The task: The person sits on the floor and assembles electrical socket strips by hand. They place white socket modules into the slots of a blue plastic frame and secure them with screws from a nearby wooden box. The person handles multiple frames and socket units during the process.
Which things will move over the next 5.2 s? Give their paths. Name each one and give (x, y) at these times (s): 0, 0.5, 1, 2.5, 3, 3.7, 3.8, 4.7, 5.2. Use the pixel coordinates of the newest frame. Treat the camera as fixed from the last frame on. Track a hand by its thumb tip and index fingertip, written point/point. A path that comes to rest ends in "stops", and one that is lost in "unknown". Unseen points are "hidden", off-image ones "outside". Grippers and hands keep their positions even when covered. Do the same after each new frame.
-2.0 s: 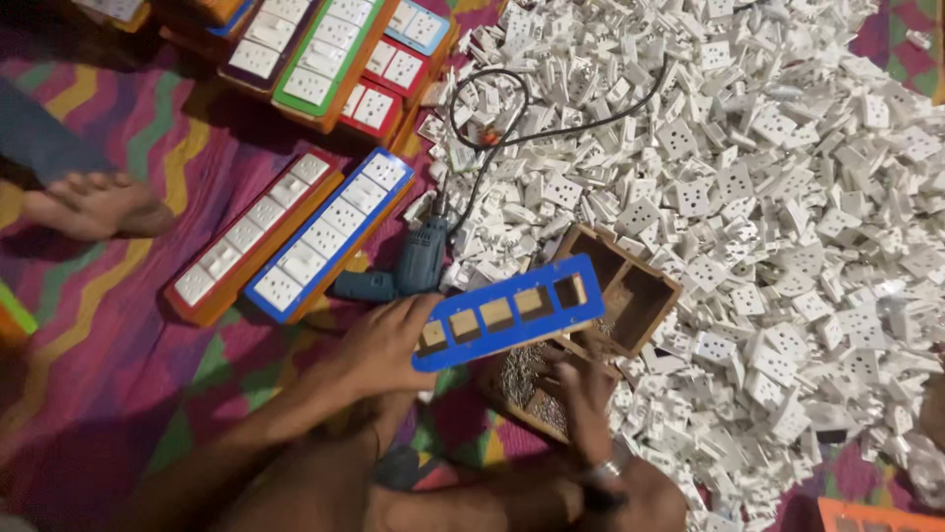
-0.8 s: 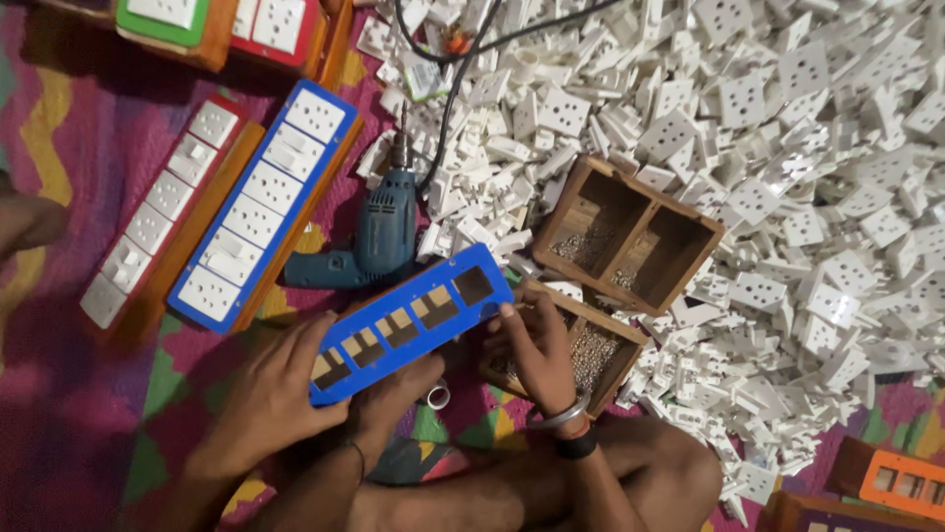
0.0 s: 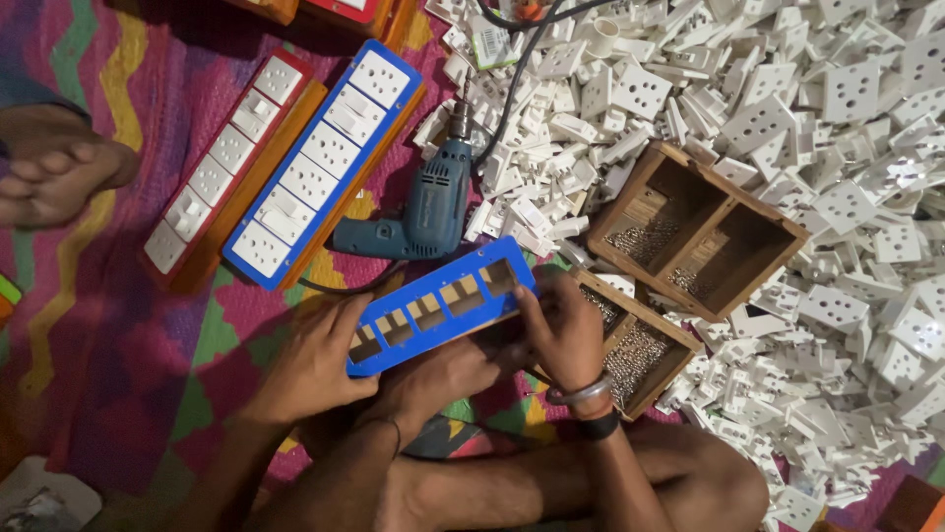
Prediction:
blue slotted plastic frame: (437, 307) (434, 303) (407, 312) (404, 305) (401, 309) (450, 291) (397, 306) (374, 301) (403, 297)
long wooden base box: (439, 313) (437, 306) (412, 301) stops
assembled blue socket strip: (323, 164) (323, 164) (299, 174) (251, 194) (253, 239) (253, 239) (253, 239) (253, 239) (247, 226)
assembled red socket strip: (224, 164) (224, 164) (224, 164) (175, 194) stops
teal electric drill: (434, 207) (434, 207) (434, 207) (434, 207) (424, 207) hidden hidden outside outside
left hand: (371, 375)/(365, 293) (371, 367)/(364, 288) (293, 244)/(243, 193) (277, 277)/(207, 221) (391, 265)/(386, 200) unknown
right hand: (521, 290)/(535, 291) (509, 288)/(526, 281) (498, 298)/(519, 284) (497, 289)/(517, 278) (496, 292)/(515, 280) (497, 297)/(510, 289) (499, 295)/(511, 286) (492, 297)/(506, 288) (495, 293)/(512, 270)

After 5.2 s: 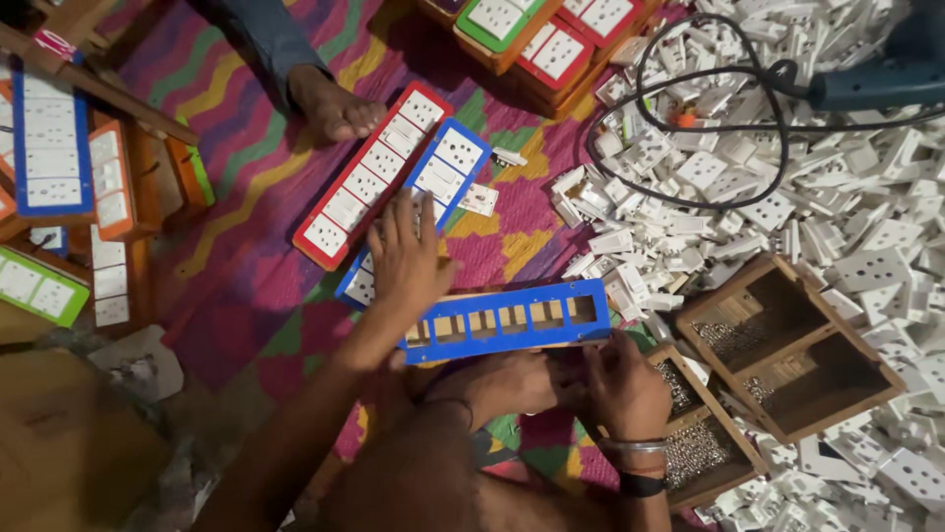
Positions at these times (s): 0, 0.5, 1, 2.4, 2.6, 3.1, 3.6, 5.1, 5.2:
blue slotted plastic frame: (502, 321) (498, 317) (501, 318) (499, 322) (504, 318) (504, 319) (508, 317) (590, 447) (604, 447)
assembled blue socket strip: (415, 214) (385, 227) (401, 276) (419, 282) (445, 235) (416, 213) (426, 196) (414, 250) (414, 250)
left hand: (455, 258)/(427, 201) (404, 262)/(399, 198) (407, 315)/(403, 239) (459, 306)/(460, 215) (472, 251)/(459, 170) (455, 220)/(423, 157) (471, 222)/(442, 155) (516, 367)/(550, 389) (529, 377)/(561, 398)
right hand: (589, 347)/(609, 333) (588, 347)/(609, 328) (587, 347)/(609, 327) (587, 349)/(607, 336) (590, 352)/(609, 334) (593, 349)/(613, 330) (592, 348)/(611, 330) outside (944, 412)/outside

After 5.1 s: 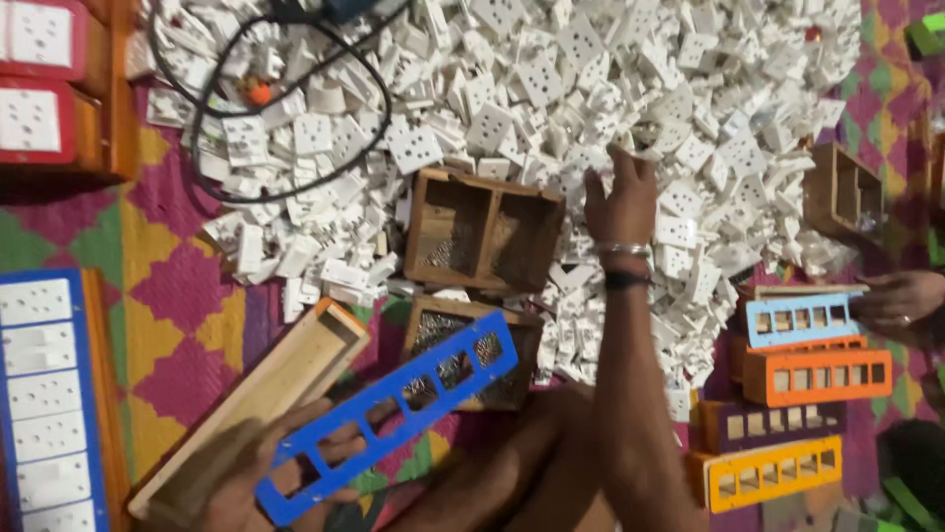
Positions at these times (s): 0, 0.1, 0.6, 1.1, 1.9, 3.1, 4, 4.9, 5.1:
blue slotted plastic frame: (390, 417) (398, 408) (417, 358) (412, 354) (292, 290) (372, 309) (382, 308) (352, 317) (356, 318)
white socket module: hidden hidden (354, 430) (313, 393) (199, 404) (301, 386) (305, 387) (282, 393) (281, 396)
left hand: (260, 428)/(325, 400) (277, 428)/(339, 400) (298, 372)/(370, 348) (325, 387)/(347, 358) (161, 376)/(207, 323) (285, 373)/(309, 320) (294, 381)/(320, 338) (259, 377)/(297, 333) (252, 382)/(299, 340)
right hand: (588, 175)/(603, 161) (591, 169)/(611, 149) (383, 427)/(364, 396) (341, 401)/(344, 364) (429, 292)/(438, 282) (340, 416)/(333, 402) (329, 408)/(339, 406) (440, 349)/(446, 342) (388, 389)/(396, 362)

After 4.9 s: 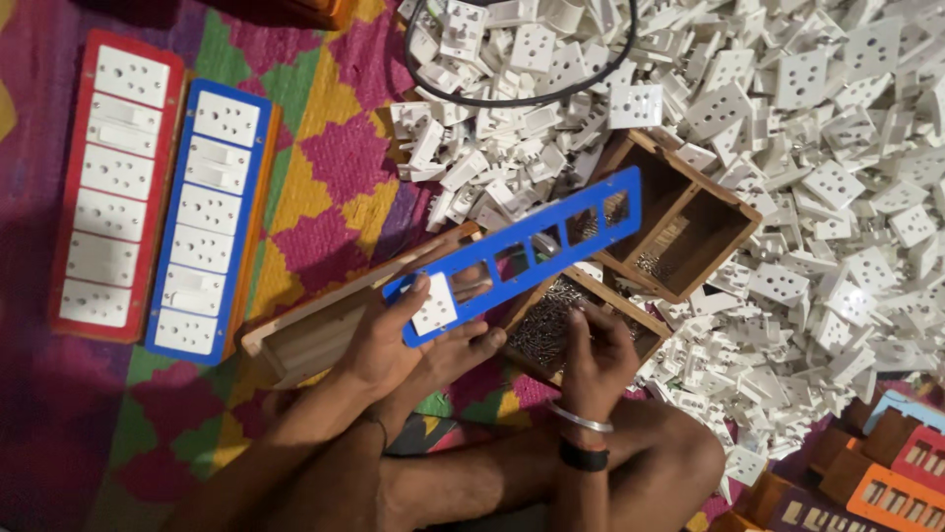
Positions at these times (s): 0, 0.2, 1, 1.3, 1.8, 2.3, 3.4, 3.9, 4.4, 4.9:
blue slotted plastic frame: (517, 256) (523, 258) (540, 267) (547, 261) (608, 288) (622, 230) (581, 241) (577, 250) (582, 259) (577, 261)
white socket module: (431, 303) (430, 305) (446, 295) (453, 301) (488, 326) (498, 311) (486, 293) (481, 300) stops
left hand: (422, 281)/(456, 252) (415, 283)/(455, 259) (432, 292)/(476, 263) (429, 290)/(478, 263) (466, 385)/(471, 322) (479, 330)/(489, 302) (464, 298)/(479, 283) (464, 308)/(477, 290) stops
right hand: (573, 316)/(580, 311) (525, 337)/(538, 314) (448, 317)/(446, 306) (471, 309)/(480, 323) (600, 307)/(588, 310) (588, 253)/(582, 258) (578, 366)/(588, 358) (577, 357)/(583, 352) (502, 329)/(499, 323) (495, 327)/(502, 323)

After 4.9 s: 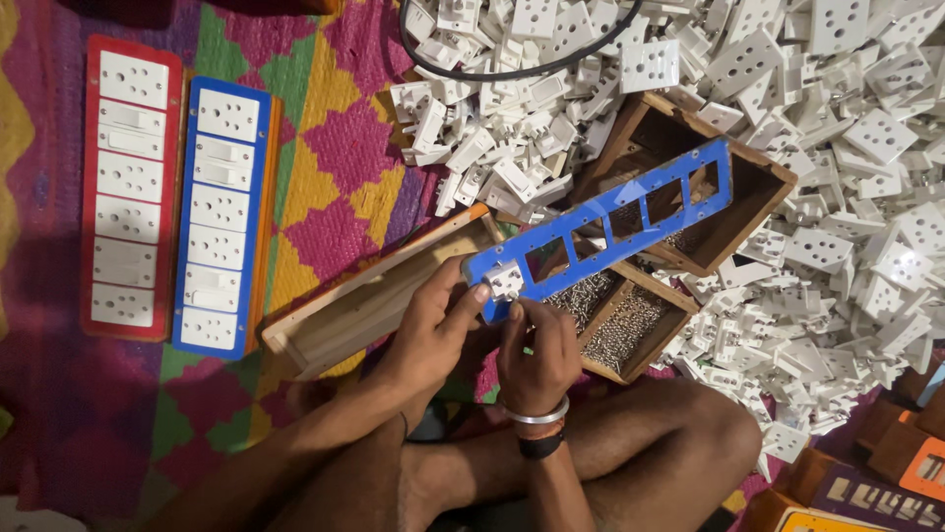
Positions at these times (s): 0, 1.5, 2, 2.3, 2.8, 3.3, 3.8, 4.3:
blue slotted plastic frame: (602, 232) (606, 237) (608, 206) (585, 215) (600, 225) (595, 234) (608, 241) (610, 233)
white socket module: (505, 279) (505, 286) (499, 268) (485, 274) (498, 272) (500, 277) (519, 280) (512, 285)
right hand: (517, 305)/(525, 300) (490, 314)/(532, 316) (474, 375)/(500, 326) (511, 371)/(514, 353) (592, 336)/(597, 332) (608, 343)/(613, 336) (574, 320)/(580, 309) (530, 283)/(536, 278)

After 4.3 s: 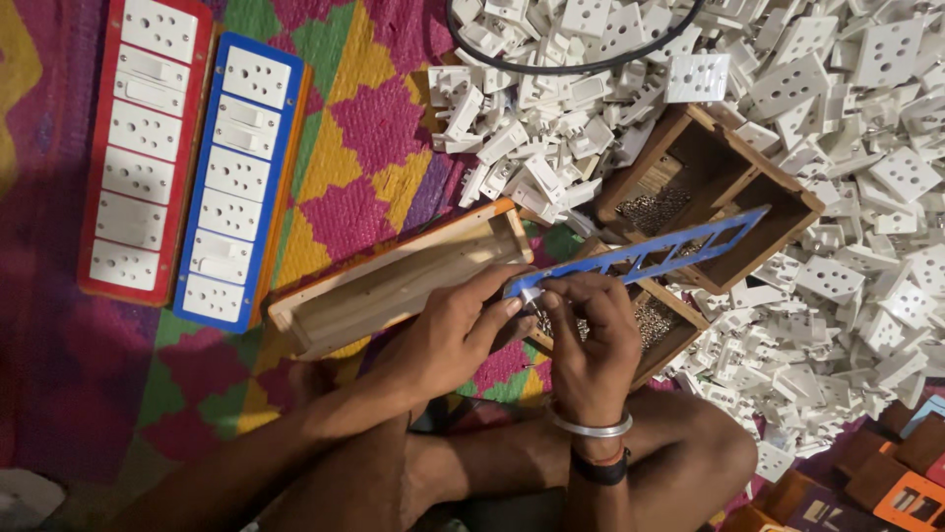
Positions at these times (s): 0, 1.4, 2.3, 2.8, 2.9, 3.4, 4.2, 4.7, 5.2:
white socket module: (532, 297) (540, 296) (533, 300) hidden hidden hidden (541, 309) stops
left hand: (512, 305)/(522, 266) (510, 309)/(522, 268) (509, 318)/(520, 281) (515, 316)/(524, 270) (519, 308)/(533, 268) (534, 300)/(558, 264) (526, 321)/(538, 283) (526, 324)/(539, 288) (526, 331)/(542, 294)
right hand: (550, 296)/(556, 291) (568, 280)/(569, 288) (558, 290)/(575, 301) (554, 288)/(572, 290) (556, 273)/(570, 283) (570, 255)/(581, 258) (560, 293)/(575, 306) (565, 296)/(579, 310) (564, 302)/(578, 318)

